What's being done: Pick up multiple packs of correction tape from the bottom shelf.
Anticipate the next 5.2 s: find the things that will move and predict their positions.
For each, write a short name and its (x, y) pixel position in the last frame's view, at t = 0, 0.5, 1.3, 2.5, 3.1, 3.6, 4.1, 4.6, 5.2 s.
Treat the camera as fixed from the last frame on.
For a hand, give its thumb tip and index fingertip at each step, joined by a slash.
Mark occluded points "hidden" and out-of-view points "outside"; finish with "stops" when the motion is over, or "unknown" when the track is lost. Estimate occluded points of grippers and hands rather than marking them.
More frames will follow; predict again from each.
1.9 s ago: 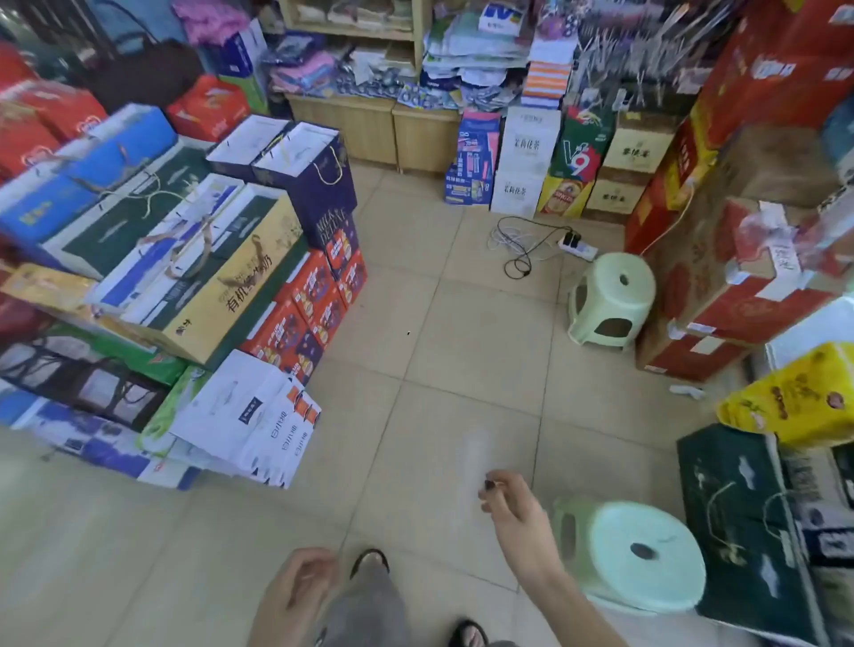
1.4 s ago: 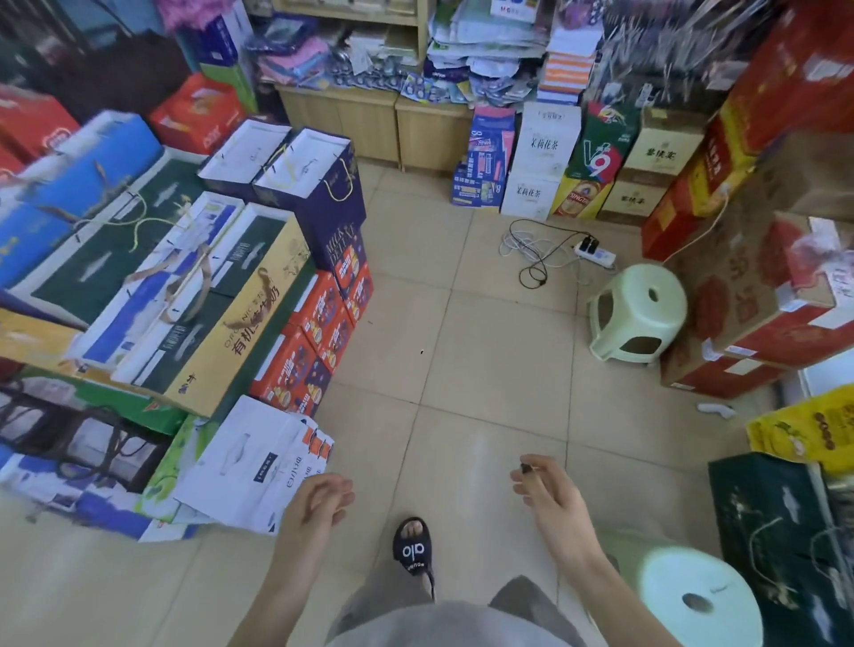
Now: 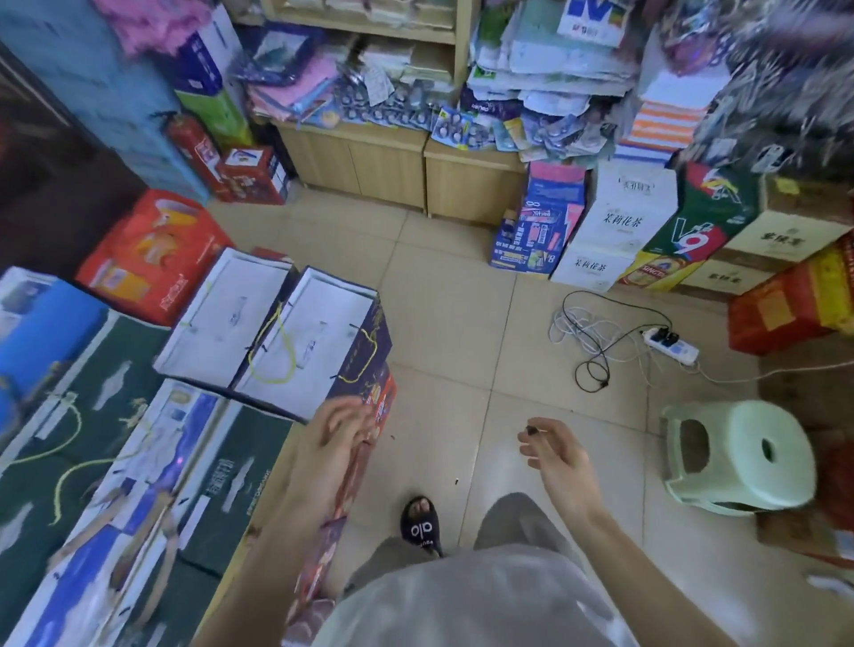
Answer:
holographic correction tape packs: hidden (418, 93) (418, 93) (418, 93) (418, 92) (424, 100) (387, 90) (374, 95) (370, 84)
left hand: (364, 411)/(367, 403) (385, 267)/(386, 261) (374, 83)/(375, 79) (334, 10)/(336, 1) (376, 76)/(372, 81) (400, 91)/(393, 96) (373, 80)/(368, 86) (367, 70)/(367, 97) (361, 75)/(364, 80)
right hand: (529, 441)/(524, 429) (503, 250)/(497, 241) (480, 121)/(474, 110) (406, 17)/(407, 19) (409, 85)/(429, 89) (415, 94)/(424, 94) (381, 84)/(389, 83) (373, 84)/(370, 84) (367, 76)/(366, 74)

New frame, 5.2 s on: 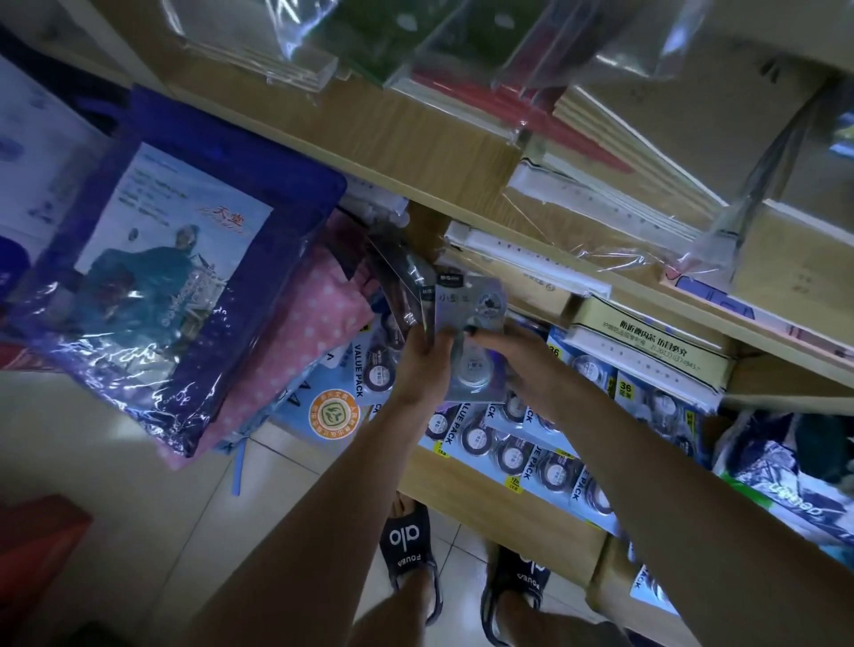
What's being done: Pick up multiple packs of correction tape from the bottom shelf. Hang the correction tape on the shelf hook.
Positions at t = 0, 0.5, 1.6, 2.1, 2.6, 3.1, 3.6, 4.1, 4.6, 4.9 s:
holographic correction tape packs: (467, 336) (414, 291) (468, 368) (759, 499) hidden hidden hidden hidden hidden hidden
left hand: (447, 329)/(450, 330) (407, 282)/(387, 286) (475, 360)/(464, 353) (837, 517)/(769, 371) unknown
right hand: (466, 339)/(462, 330) (422, 283)/(414, 287) (465, 379)/(455, 353) (832, 635)/(852, 461) unknown

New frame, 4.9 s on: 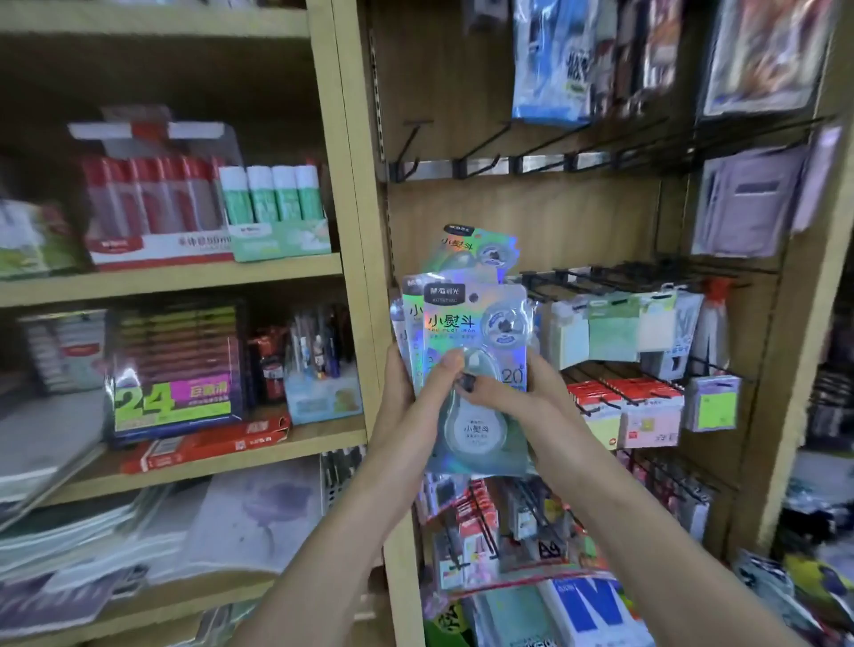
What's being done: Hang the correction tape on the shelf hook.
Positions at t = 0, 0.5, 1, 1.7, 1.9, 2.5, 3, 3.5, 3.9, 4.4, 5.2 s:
holographic correction tape packs: (472, 376) (472, 263) (468, 265) (467, 260) (467, 264) (469, 255) (480, 249) (445, 244) (473, 251) (469, 252) (458, 245)
left hand: (461, 346)/(420, 312) (467, 237)/(438, 228) (452, 240)/(430, 231) (462, 225)/(423, 226) (463, 226)/(403, 226) (465, 216)/(399, 215) (470, 217)/(431, 239) (444, 223)/(449, 246) (460, 223)/(432, 229) (470, 233)/(431, 214) (452, 222)/(427, 203)
right hand: (464, 387)/(461, 350) (466, 268)/(453, 245) (459, 263)/(450, 241) (460, 246)/(442, 237) (458, 253)/(439, 246) (457, 237)/(465, 238) (468, 214)/(461, 227) (429, 228)/(428, 241) (465, 230)/(455, 233) (477, 237)/(454, 229) (460, 228)/(443, 220)

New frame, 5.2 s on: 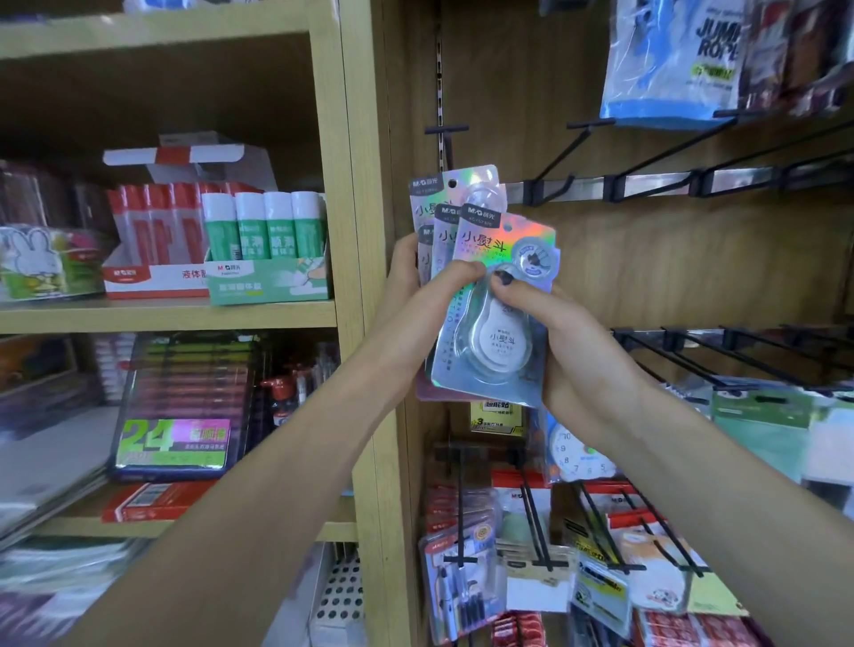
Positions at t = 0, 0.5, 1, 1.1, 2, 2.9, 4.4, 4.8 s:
holographic correction tape packs: (490, 304) (486, 297) (480, 286) (486, 293) (491, 292) (473, 274) (478, 290) (471, 282)
left hand: (482, 271)/(455, 241) (476, 256)/(453, 250) (462, 263)/(472, 289) (465, 269)/(456, 283) (461, 293)/(445, 235) (454, 268)/(454, 261) (455, 270)/(429, 243) (466, 294)/(453, 292)
right hand: (488, 282)/(472, 267) (481, 263)/(461, 265) (462, 259)/(455, 275) (470, 265)/(458, 280) (485, 284)/(480, 252) (458, 258)/(451, 263) (464, 276)/(456, 270) (452, 271)/(455, 280)

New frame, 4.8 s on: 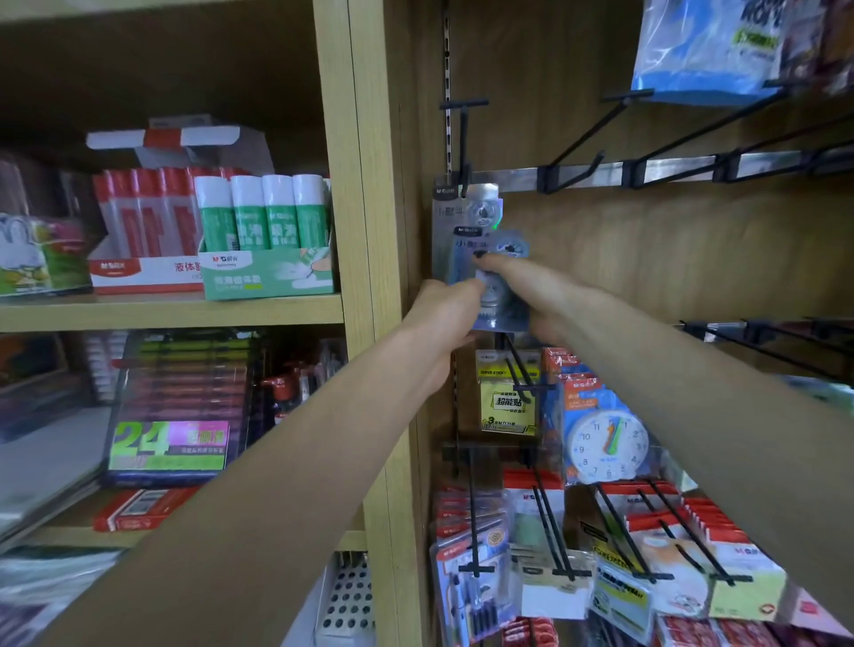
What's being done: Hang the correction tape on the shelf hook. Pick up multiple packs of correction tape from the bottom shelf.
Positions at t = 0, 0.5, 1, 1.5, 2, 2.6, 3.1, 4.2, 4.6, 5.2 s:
holographic correction tape packs: (487, 273) (490, 247) (477, 239) (469, 245) stops
left hand: (481, 286)/(466, 284) (485, 285)/(453, 253) (463, 249)/(438, 202) (470, 275)/(454, 271) (440, 395)/(460, 394) outside outside outside outside outside
right hand: (465, 263)/(469, 271) (496, 271)/(496, 224) (479, 246)/(480, 222) (458, 254)/(474, 260) (474, 314)/(487, 291) outside outside outside outside outside

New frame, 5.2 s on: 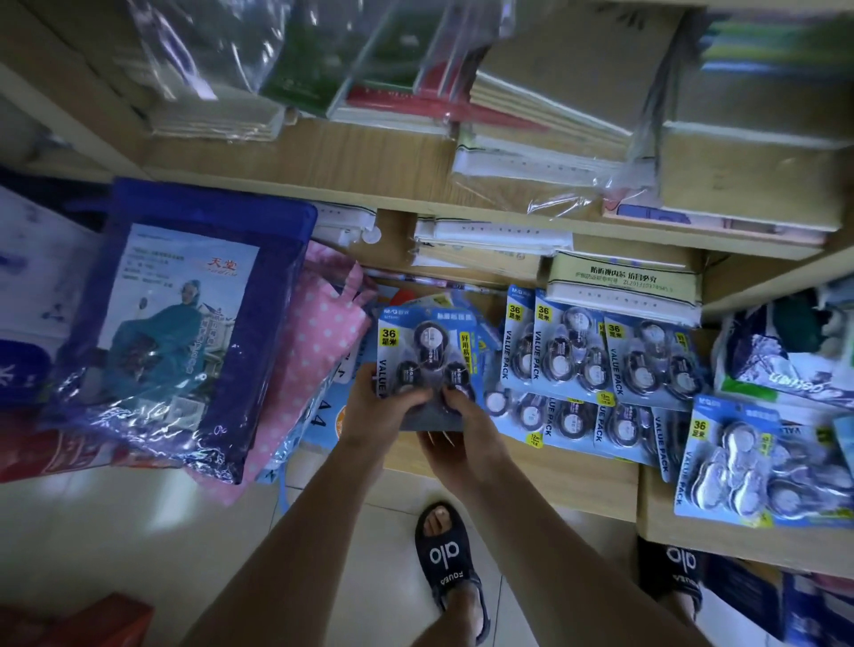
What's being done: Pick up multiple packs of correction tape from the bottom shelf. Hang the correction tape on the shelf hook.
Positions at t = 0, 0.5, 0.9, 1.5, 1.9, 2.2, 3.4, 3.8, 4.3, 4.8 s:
blue correction tape value pack: (426, 367) (410, 385) (401, 398) (520, 442) hidden hidden hidden hidden hidden hidden
blue correction tape value packs: (474, 328) (474, 328) (436, 315) hidden hidden hidden hidden hidden hidden hidden
left hand: (433, 395)/(414, 370) (413, 418)/(390, 392) (400, 436)/(383, 394) (514, 556)/(477, 460) unknown
right hand: (436, 393)/(430, 389) (456, 346)/(456, 362) (465, 341)/(463, 334) outside unknown

